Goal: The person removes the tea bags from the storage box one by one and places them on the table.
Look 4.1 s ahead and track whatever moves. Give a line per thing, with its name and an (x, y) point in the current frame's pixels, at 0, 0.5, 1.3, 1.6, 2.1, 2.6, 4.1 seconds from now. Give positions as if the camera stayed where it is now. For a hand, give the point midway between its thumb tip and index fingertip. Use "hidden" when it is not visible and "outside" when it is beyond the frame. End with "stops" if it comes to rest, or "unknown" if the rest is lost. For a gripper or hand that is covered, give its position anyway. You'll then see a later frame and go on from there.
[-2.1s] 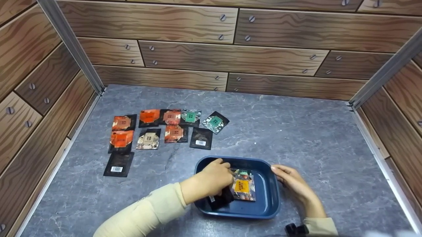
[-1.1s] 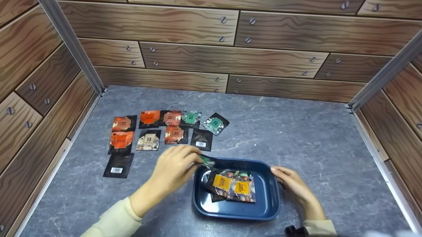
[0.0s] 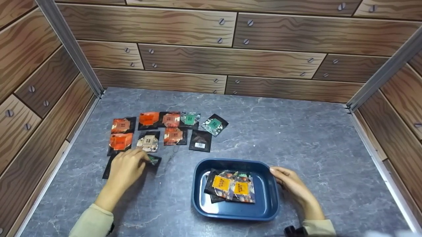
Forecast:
dark green and black tea bag: (152, 161) (149, 166) (153, 167) (150, 167) (143, 167) stops
yellow-label tea bag: (222, 184) (222, 184) (222, 184) (222, 184) (222, 184) (222, 184) (230, 185)
left hand: (154, 163) (155, 172) (167, 165) (182, 160) (208, 157) (233, 161) (228, 193)

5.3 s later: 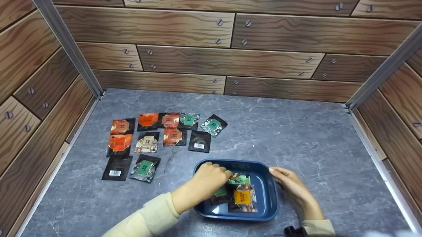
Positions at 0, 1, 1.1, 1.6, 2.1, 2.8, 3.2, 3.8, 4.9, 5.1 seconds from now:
yellow-label tea bag: (231, 178) (184, 155) (181, 155) (175, 161) (174, 164) stops
yellow-label tea bag: (243, 197) (243, 197) (243, 197) (243, 197) (243, 197) (243, 197) (243, 197) (243, 197) (243, 206) (243, 205)
left hand: (231, 178) (186, 156) (182, 157) (178, 160) (183, 167) (198, 159) (225, 166) (245, 179) (258, 201) (260, 197)

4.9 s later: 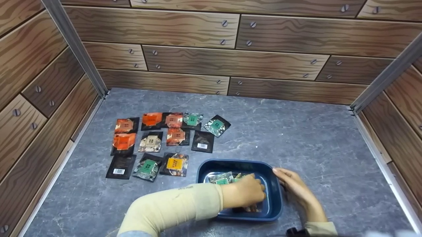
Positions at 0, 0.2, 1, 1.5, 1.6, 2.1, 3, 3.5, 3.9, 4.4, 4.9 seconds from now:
yellow-label tea bag: (247, 206) (247, 205) (249, 204) (253, 192) (251, 190) (222, 177) (141, 186) (118, 194) (112, 198) stops
left hand: (260, 202) (263, 198) (262, 195) (259, 190) (258, 188) (227, 176) (153, 181) (131, 187) (126, 190) (136, 177) (162, 172)

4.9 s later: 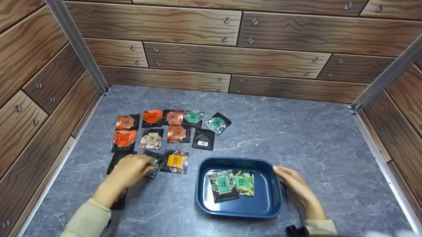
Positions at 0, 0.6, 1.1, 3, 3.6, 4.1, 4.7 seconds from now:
green and black tea bag: (224, 185) (224, 185) (224, 185) hidden (234, 186) (220, 174) (168, 174)
left hand: (162, 169) (198, 166) (226, 166) unknown

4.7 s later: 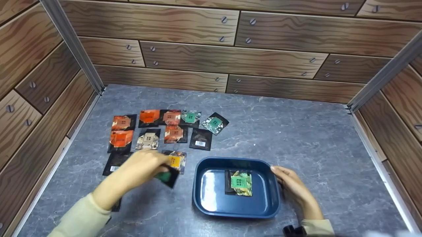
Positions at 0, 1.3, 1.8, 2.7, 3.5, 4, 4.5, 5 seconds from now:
green and black tea bag: (166, 175) (137, 193) stops
light green floral tea bag: (239, 182) (239, 182) (239, 182) (239, 182) (239, 182) (241, 186) (239, 183) (250, 192)
left hand: (176, 171) (149, 183) (168, 180) (240, 184) (263, 193) (259, 190) stops

